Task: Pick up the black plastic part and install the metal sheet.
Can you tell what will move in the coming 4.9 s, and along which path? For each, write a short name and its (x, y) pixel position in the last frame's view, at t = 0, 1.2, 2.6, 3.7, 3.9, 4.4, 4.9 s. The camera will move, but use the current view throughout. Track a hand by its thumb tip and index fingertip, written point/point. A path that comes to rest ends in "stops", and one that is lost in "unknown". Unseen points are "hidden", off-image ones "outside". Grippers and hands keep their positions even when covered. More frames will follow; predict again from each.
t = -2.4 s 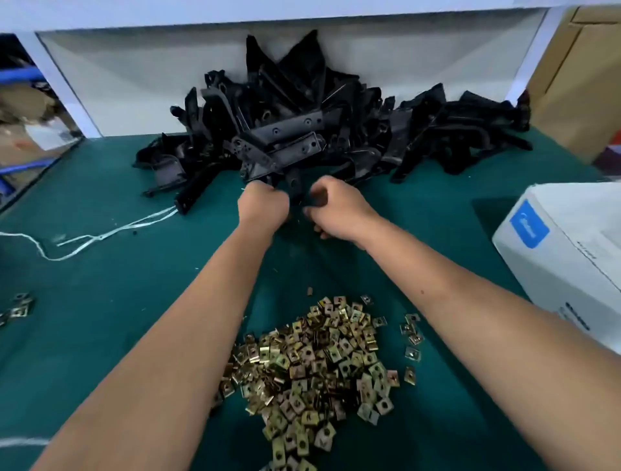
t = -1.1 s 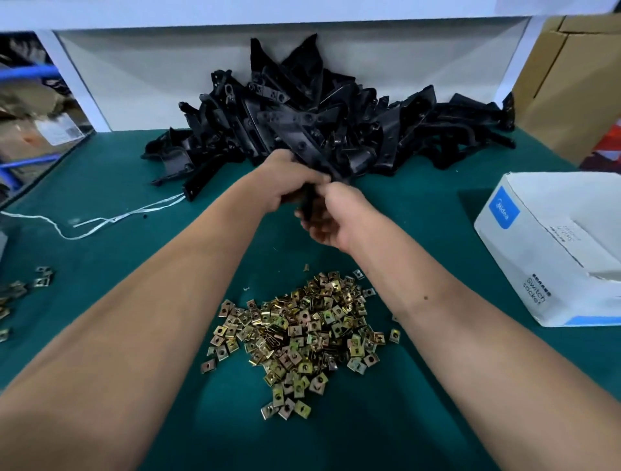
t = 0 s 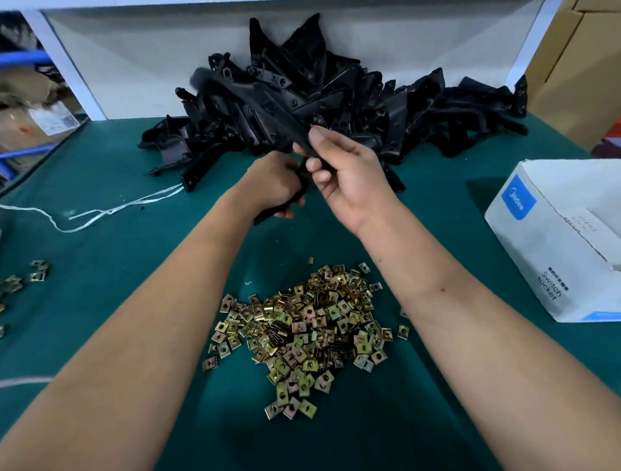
black plastic bracket: (286, 194) (305, 213) (317, 228) stops
black plastic bracket: (267, 109) (339, 166) stops
small brass metal clip: hidden hidden (347, 224) (346, 232) (347, 235) (344, 233) (340, 236)
left hand: (296, 181)/(305, 184) (315, 210)/(289, 192) (341, 244)/(314, 191) (344, 246)/(316, 192) (345, 249)/(317, 195) (341, 243)/(312, 197) (345, 242)/(312, 192)
right hand: (310, 144)/(308, 139) (367, 237)/(359, 227) (352, 222)/(342, 217) (350, 230)/(348, 226) (350, 231)/(347, 226) (347, 226)/(345, 227) (348, 221)/(345, 241)

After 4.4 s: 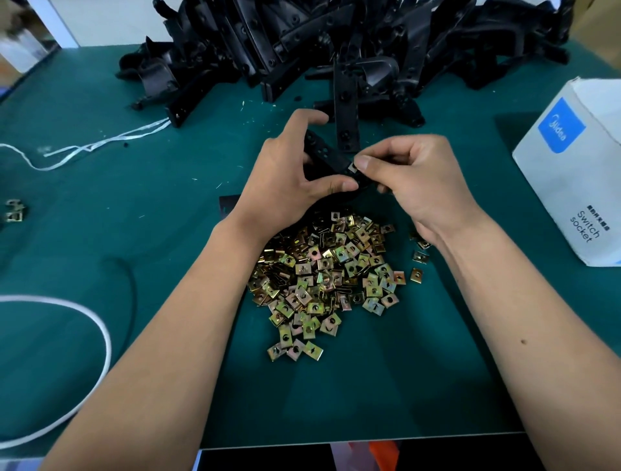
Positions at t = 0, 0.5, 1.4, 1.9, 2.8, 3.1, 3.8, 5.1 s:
black plastic bracket: (326, 161) (325, 163) (313, 150) (289, 141) (299, 143) (299, 142) (345, 163) (349, 161)
small brass metal clip: (353, 168) (349, 170) (336, 149) (307, 149) (322, 152) (321, 153) (362, 182) (371, 179)
small brass metal clip: hidden hidden hidden hidden hidden (320, 203) (368, 142) (360, 147)
left hand: (350, 181)/(317, 128) (355, 179)/(318, 121) (340, 153)/(286, 121) (288, 137)/(266, 111) (315, 152)/(295, 121) (315, 153)/(298, 120) (355, 179)/(349, 118) (367, 180)/(342, 112)
right hand: (357, 160)/(356, 161) (359, 153)/(355, 176) (361, 160)/(344, 144) (322, 207)/(309, 198) (322, 214)/(328, 205) (324, 202)/(327, 200) (372, 137)/(365, 146) (379, 129)/(375, 167)

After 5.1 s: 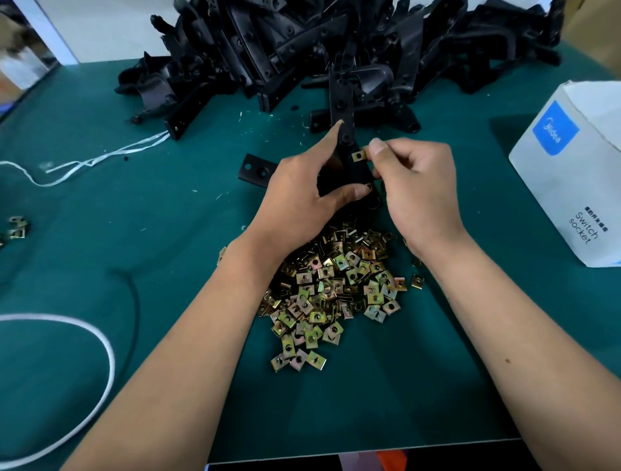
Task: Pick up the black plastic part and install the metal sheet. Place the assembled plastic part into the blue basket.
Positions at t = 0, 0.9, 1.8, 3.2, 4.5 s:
black plastic bracket: (347, 169) (346, 169) (454, 139) outside hidden
small brass metal clip: (370, 186) (368, 188) (464, 183) hidden hidden
pile of black plastic parts: (332, 45) (332, 45) (332, 45) (332, 45) (318, 33)
left hand: (365, 187)/(339, 121) (363, 188)/(341, 120) (468, 182)/(495, 64) outside (170, 15)/(142, 29)
right hand: (375, 138)/(373, 174) (370, 143)/(370, 178) (467, 123)/(462, 154) outside outside

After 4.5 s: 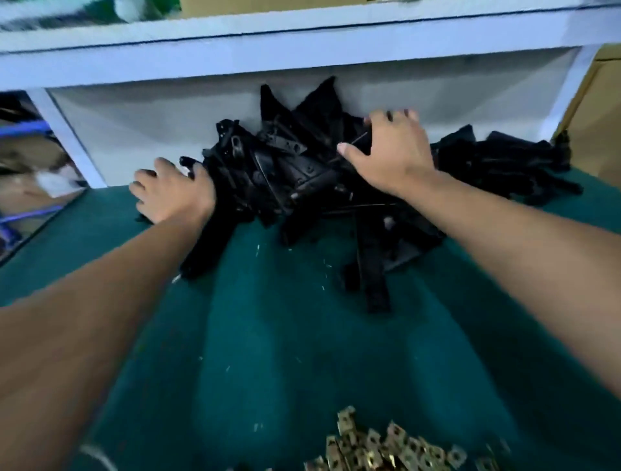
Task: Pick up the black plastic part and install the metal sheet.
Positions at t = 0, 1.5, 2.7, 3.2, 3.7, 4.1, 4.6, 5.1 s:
black plastic bracket: hidden hidden (301, 312) (293, 309) (323, 338) (329, 341) (332, 339) (332, 335)
small brass metal clip: hidden hidden hidden (347, 413) (376, 354) (370, 353) (363, 358) (365, 354)
pile of black plastic parts: (335, 170) (390, 219) stops
left hand: (196, 165)/(168, 174) (256, 296)/(259, 303) (343, 355)/(288, 320) (322, 323)/(271, 316) (355, 367)/(308, 365) (361, 374)/(316, 360) stops
right hand: (340, 144)/(372, 127) (399, 339)/(428, 286) (460, 271)/(460, 283) (345, 413)/(354, 409) (382, 349)/(385, 350) (375, 350)/(372, 345) (369, 356)/(367, 352) (372, 354)/(368, 341)

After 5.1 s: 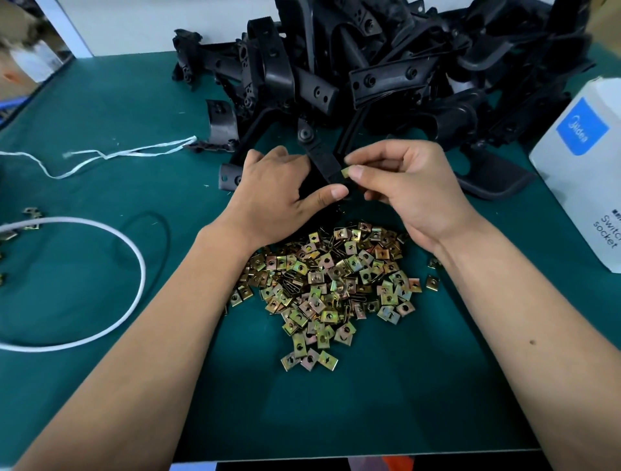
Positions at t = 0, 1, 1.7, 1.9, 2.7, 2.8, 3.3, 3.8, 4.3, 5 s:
black plastic bracket: (319, 160) (324, 162) (323, 160) (321, 160) (293, 134) (286, 127) (301, 153) (322, 165) (339, 173) (349, 177)
small brass metal clip: (345, 173) (343, 178) (343, 177) (340, 176) (314, 138) (309, 141) (321, 168) (339, 176) (352, 185) (361, 191)
small brass metal clip: (341, 212) (341, 212) (341, 212) (341, 212) (341, 212) (341, 212) (339, 212) (356, 163) (358, 164) (362, 159)
left hand: (342, 184)/(305, 188) (349, 188)/(312, 184) (351, 187)/(307, 186) (349, 186)/(305, 186) (279, 126)/(270, 127) (276, 123)/(260, 121) (292, 142)/(283, 137) (320, 162)/(321, 148) (336, 171)/(337, 161) (345, 174)/(354, 152)
right hand: (352, 172)/(349, 162) (342, 163)/(344, 182) (356, 155)/(362, 195) (352, 155)/(366, 197) (369, 162)/(361, 165) (357, 180)/(349, 168) (334, 214)/(341, 210) (360, 158)/(354, 157) (362, 154)/(360, 158) (363, 148)/(363, 150)

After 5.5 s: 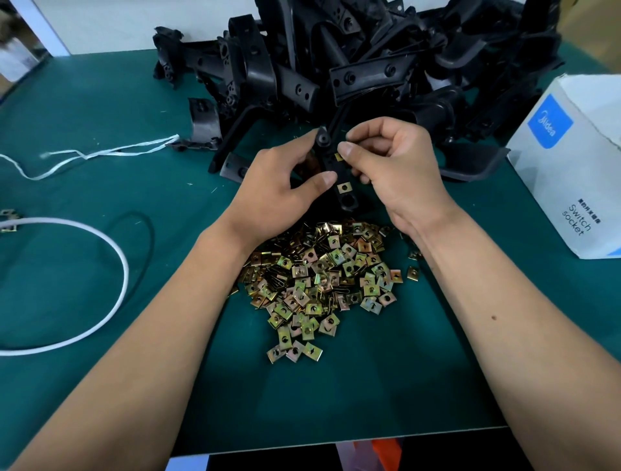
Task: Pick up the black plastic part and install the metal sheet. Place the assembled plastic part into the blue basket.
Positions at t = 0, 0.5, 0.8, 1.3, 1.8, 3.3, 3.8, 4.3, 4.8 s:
black plastic bracket: (333, 172) (335, 175) (331, 172) (331, 172) (584, 95) hidden hidden hidden hidden
black plastic bracket: (470, 160) (470, 160) (470, 160) (470, 160) (470, 160) (470, 160) (460, 159) (326, 157) (206, 93)
small brass metal clip: (344, 187) (348, 188) (346, 182) (345, 183) (609, 110) hidden hidden hidden hidden
small brass metal clip: (340, 156) (335, 159) (331, 157) (328, 157) (581, 65) hidden hidden hidden hidden
white cardboard box with blue labels: (578, 164) (578, 164) (578, 164) (578, 164) (578, 164) outside (598, 153) stops
left hand: (329, 171)/(335, 148) (331, 174)/(337, 140) (332, 170)/(336, 157) (333, 169)/(329, 157) (620, 76)/(550, 82) outside (310, 130)/(319, 134) (302, 104)/(345, 135) (219, 128)/(196, 115)
right hand: (342, 148)/(349, 142) (342, 144)/(343, 151) (355, 131)/(337, 154) (343, 131)/(335, 166) (589, 133)/(596, 128) outside (390, 168)/(375, 131) (288, 149)/(287, 131) (303, 206)/(305, 201)

